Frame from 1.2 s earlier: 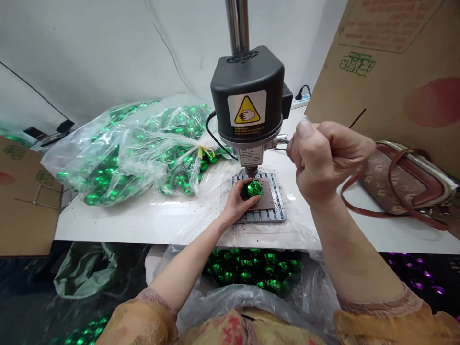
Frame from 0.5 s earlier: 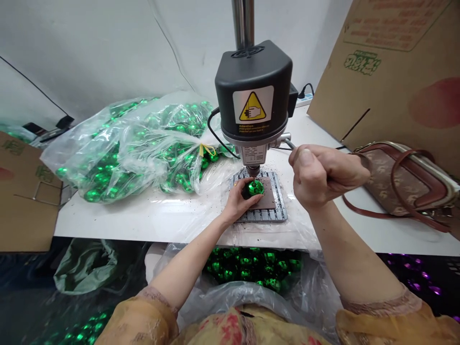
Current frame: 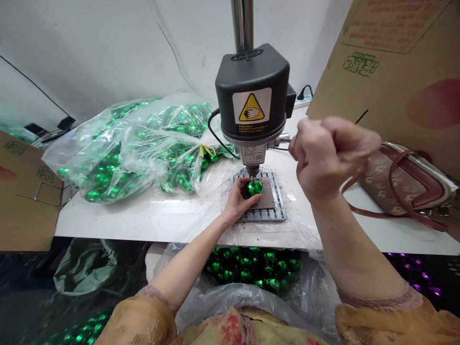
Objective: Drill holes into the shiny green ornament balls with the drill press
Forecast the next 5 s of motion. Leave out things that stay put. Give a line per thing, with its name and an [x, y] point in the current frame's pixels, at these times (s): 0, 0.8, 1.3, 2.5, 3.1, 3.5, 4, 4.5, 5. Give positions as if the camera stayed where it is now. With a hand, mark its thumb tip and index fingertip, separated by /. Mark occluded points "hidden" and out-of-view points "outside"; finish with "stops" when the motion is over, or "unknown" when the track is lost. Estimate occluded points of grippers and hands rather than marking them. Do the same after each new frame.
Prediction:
shiny green ornament ball: hidden hidden hidden [248, 180] [254, 186] [254, 187] [252, 185] [256, 188] [256, 188]
left hand: [262, 193]/[252, 180] [209, 171]/[214, 164] [206, 170]/[209, 162] [248, 184]/[243, 174] [258, 195]/[252, 179] [259, 195]/[250, 180] [256, 193]/[248, 179] [262, 196]/[254, 180] [261, 195]/[253, 181]
right hand: [302, 123]/[311, 161] [305, 94]/[312, 141] [304, 97]/[316, 142] [317, 94]/[313, 138] [308, 95]/[317, 142] [310, 103]/[318, 144] [307, 99]/[315, 144] [307, 103]/[319, 146] [306, 120]/[322, 160]

